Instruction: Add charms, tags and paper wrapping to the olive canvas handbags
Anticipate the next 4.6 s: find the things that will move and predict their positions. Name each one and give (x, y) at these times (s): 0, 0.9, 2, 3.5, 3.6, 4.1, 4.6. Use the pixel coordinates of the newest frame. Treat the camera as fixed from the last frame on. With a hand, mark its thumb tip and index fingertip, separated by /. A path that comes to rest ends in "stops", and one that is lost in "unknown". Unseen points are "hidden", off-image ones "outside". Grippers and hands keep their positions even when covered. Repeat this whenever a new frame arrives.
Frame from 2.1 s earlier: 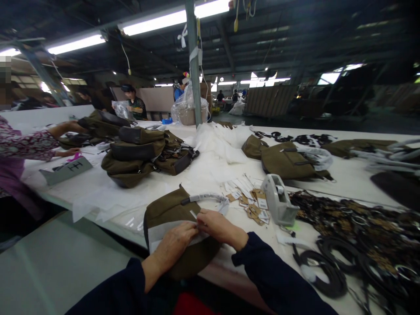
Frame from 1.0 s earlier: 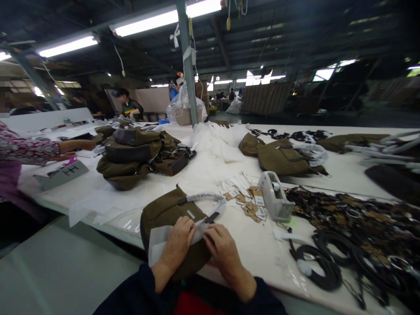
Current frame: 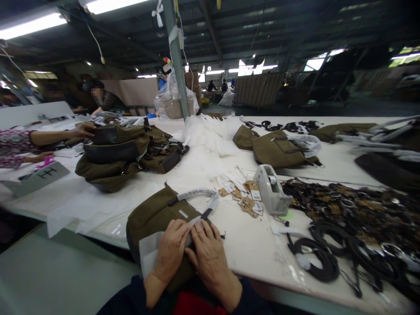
left hand: (188, 230)/(193, 229) (193, 239)/(199, 235) (188, 232)/(192, 232) (188, 235)/(194, 236) (189, 235)/(193, 236) (185, 226)/(187, 228) (184, 225)/(186, 228)
right hand: (186, 249)/(189, 226) (202, 242)/(195, 231) (200, 220)/(200, 223) (197, 248)/(190, 237) (197, 249)/(190, 238) (196, 236)/(189, 227) (192, 235)/(189, 234)

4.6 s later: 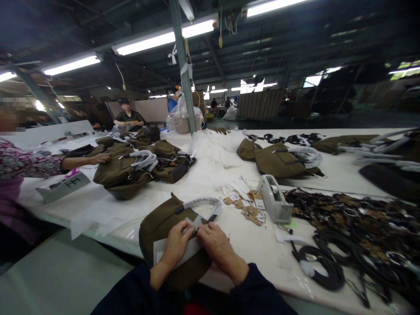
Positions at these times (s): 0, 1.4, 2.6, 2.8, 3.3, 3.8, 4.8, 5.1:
left hand: (193, 228)/(195, 231) (194, 230)/(194, 236) (196, 241)/(198, 235) (193, 239)/(196, 232) (194, 231)/(195, 233) (197, 240)/(204, 236) (200, 245)/(204, 245) (200, 246)/(204, 245)
right hand: (200, 238)/(198, 237) (195, 237)/(195, 237) (205, 234)/(206, 229) (203, 231)/(206, 229) (201, 230)/(201, 229) (203, 230)/(201, 230) (207, 223)/(204, 224) (206, 237)/(202, 235)

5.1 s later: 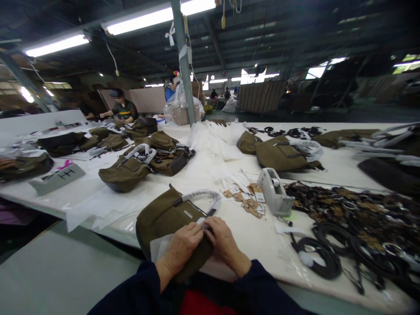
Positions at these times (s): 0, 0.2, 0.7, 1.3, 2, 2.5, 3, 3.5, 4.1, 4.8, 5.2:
olive canvas handbag: (174, 229) (174, 229) (174, 231) (171, 231) (170, 228) (171, 227) (169, 228) (167, 224) (169, 231) stops
white wrapping paper sheet: (173, 242) (173, 243) (173, 244) (169, 241) (168, 239) (166, 236) (164, 233) (165, 235) (162, 237) stops
left hand: (200, 239)/(205, 237) (200, 237)/(205, 235) (198, 232)/(203, 231) (196, 224)/(198, 228) (194, 221)/(196, 225) (188, 219)/(190, 220) (187, 225)/(189, 228) (182, 227)/(183, 233) (173, 232)/(183, 227) (182, 240)/(190, 231) (181, 241)/(188, 235)
right hand: (206, 230)/(203, 228) (205, 236)/(203, 235) (204, 247)/(199, 237) (189, 254)/(188, 231) (185, 252)/(184, 229) (190, 241)/(184, 229) (196, 229)/(190, 225) (190, 223)/(190, 226) (188, 230)/(186, 231) (185, 230)/(188, 229) (187, 223)/(190, 224)

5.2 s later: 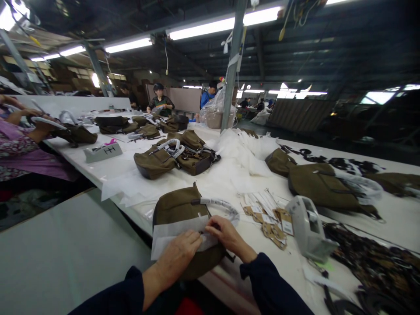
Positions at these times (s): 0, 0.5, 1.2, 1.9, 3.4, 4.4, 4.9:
left hand: (197, 246)/(205, 242) (194, 245)/(203, 242) (194, 242)/(206, 234) (195, 242)/(205, 236) (199, 235)/(202, 237) (201, 243)/(207, 241) (196, 246)/(207, 242)
right hand: (206, 229)/(209, 231) (210, 231)/(212, 231) (209, 227)/(209, 226) (207, 229)/(204, 232) (204, 250)/(202, 234) (208, 248)/(204, 235) (213, 253)/(208, 239)

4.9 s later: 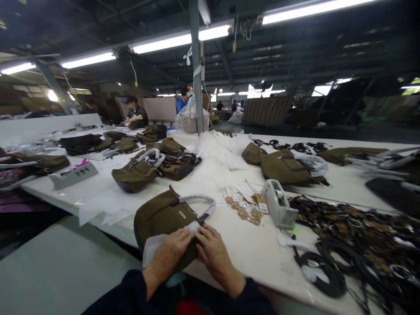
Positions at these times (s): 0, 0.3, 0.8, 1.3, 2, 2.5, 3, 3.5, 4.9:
white wrapping paper sheet: (167, 244) (166, 247) (169, 244) (171, 241) (168, 244) (162, 245) (163, 244) (165, 240) (164, 235)
right hand: (201, 244)/(194, 233) (278, 214)/(272, 212) (292, 205)/(291, 210) (295, 204)/(293, 208) (283, 223)/(290, 229) (187, 230)/(192, 234) (190, 231)/(194, 237) (193, 232)/(196, 230) (195, 228)/(185, 221)

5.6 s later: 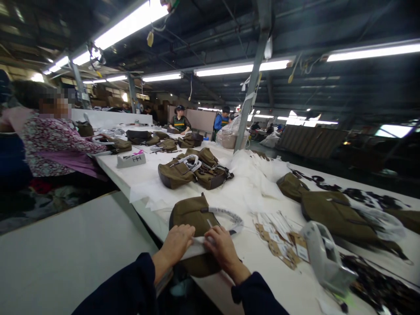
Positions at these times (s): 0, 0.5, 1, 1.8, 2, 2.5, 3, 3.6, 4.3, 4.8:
olive canvas handbag: (196, 234) (197, 234) (197, 234) (198, 234) (198, 235) (197, 236) (199, 235) (205, 233) (207, 237) (207, 238)
white wrapping paper sheet: (195, 248) (191, 248) (191, 253) (193, 253) (193, 254) (193, 256) (199, 256) (208, 247) (219, 257) (219, 258)
left hand: (192, 239)/(194, 238) (188, 243)/(189, 240) (182, 254)/(185, 257) (177, 261)/(185, 259) (174, 263)/(184, 261) (186, 257)/(184, 257) (186, 260)/(187, 257) (204, 251)/(201, 240) (216, 263)/(210, 247) (215, 265)/(211, 248)
right hand: (204, 244)/(203, 238) (200, 241)/(203, 241) (200, 248)/(202, 251) (200, 250)/(202, 251) (201, 252)/(202, 252) (202, 251)/(202, 253) (216, 269)/(214, 271) (213, 257)/(211, 271) (352, 263)/(352, 272) (358, 269)/(357, 274)

